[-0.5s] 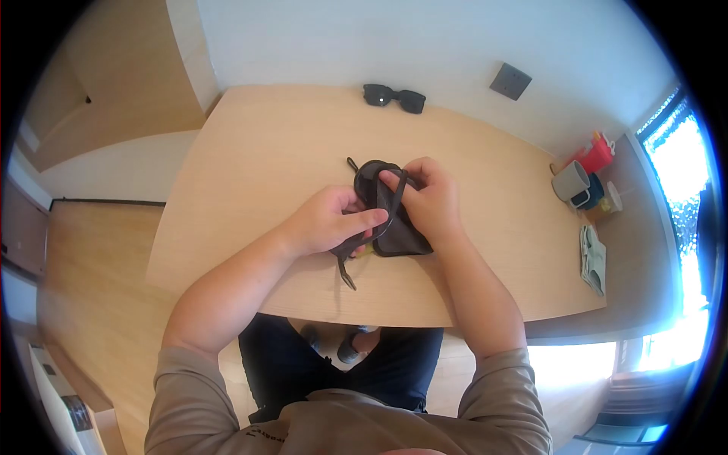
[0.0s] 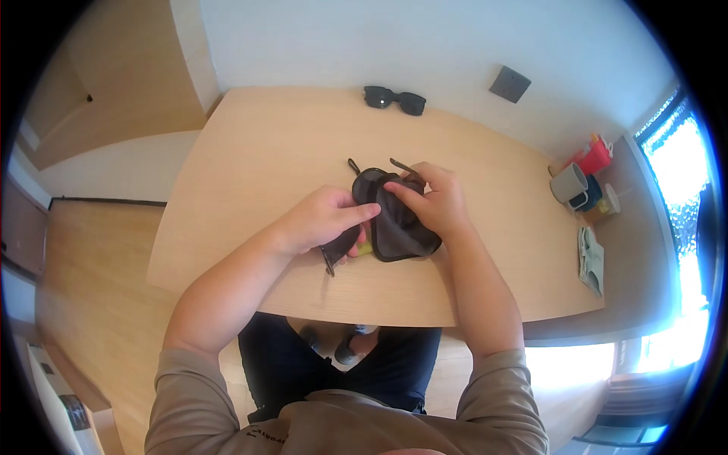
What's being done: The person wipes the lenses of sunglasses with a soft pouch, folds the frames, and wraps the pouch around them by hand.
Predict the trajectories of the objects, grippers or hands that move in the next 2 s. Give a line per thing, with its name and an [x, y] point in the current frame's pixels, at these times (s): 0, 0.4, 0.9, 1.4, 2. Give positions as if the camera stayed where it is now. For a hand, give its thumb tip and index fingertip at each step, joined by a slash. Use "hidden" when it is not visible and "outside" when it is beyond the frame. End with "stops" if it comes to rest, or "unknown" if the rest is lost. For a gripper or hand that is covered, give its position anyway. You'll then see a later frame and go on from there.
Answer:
dark thin-framed sunglasses: [357, 216] [353, 210] [354, 213] [360, 216] [347, 232]
left hand: [377, 209]/[364, 226] [369, 199]/[358, 217] [370, 204]/[359, 222] [376, 212]/[369, 221] [353, 173]/[372, 205]
right hand: [389, 186]/[404, 182] [408, 175]/[420, 176] [393, 184]/[389, 168] [396, 178]/[399, 174] [386, 196]/[385, 181]

